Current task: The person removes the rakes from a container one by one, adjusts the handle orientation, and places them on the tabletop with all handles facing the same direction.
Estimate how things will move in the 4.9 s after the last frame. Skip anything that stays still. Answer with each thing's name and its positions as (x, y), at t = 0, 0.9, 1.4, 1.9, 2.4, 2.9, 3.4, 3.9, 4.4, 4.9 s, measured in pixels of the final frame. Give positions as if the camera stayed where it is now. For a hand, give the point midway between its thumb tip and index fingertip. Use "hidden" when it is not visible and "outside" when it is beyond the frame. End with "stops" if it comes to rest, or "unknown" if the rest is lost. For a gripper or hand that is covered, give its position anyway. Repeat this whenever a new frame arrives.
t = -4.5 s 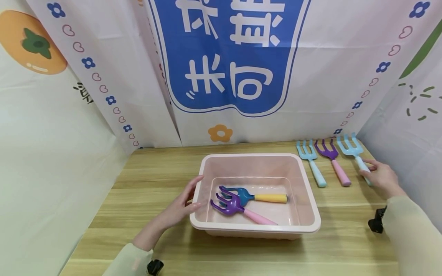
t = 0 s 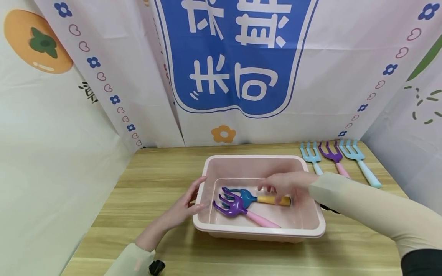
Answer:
blue rake with yellow handle: (258, 199) (258, 199) (256, 195) (256, 187) (256, 181) (260, 171) (272, 162) (313, 152) (344, 166) (354, 195)
right hand: (259, 198) (263, 201) (262, 194) (258, 187) (262, 183) (265, 176) (277, 170) (315, 165) (344, 180) (350, 208)

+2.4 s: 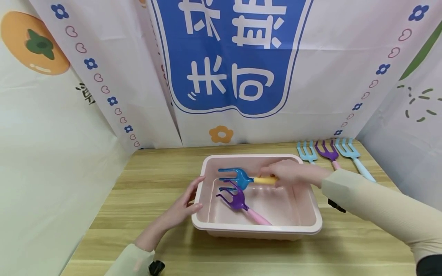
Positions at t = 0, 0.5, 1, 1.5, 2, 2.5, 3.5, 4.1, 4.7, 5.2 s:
blue rake with yellow handle: (254, 180) (258, 170) (269, 161) (309, 150) (340, 164) (349, 192) (342, 219) (341, 222) (343, 226) (343, 226)
right hand: (260, 182) (262, 174) (274, 168) (311, 163) (340, 177) (346, 205) (338, 231) (339, 234) (337, 210) (321, 177)

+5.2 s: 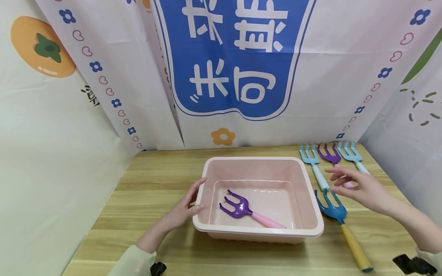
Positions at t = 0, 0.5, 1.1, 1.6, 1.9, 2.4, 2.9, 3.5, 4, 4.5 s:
purple rake with pink handle: (252, 214) (252, 214) (252, 214) (252, 214) (252, 214) (252, 214) (252, 214) (256, 204) stops
right hand: (323, 180) (294, 166) (262, 180) (254, 204) (252, 211) (250, 215) (250, 216) (254, 203) (263, 208) (264, 207)

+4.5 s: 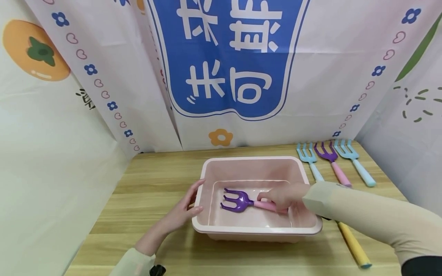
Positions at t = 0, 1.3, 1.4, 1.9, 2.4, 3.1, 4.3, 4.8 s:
purple rake with pink handle: (254, 203) (262, 173) (265, 169) (294, 160) (335, 164) (366, 189) (371, 218) (369, 220)
right hand: (263, 207) (269, 180) (272, 177) (299, 173) (337, 180) (366, 206) (375, 233) (371, 232)

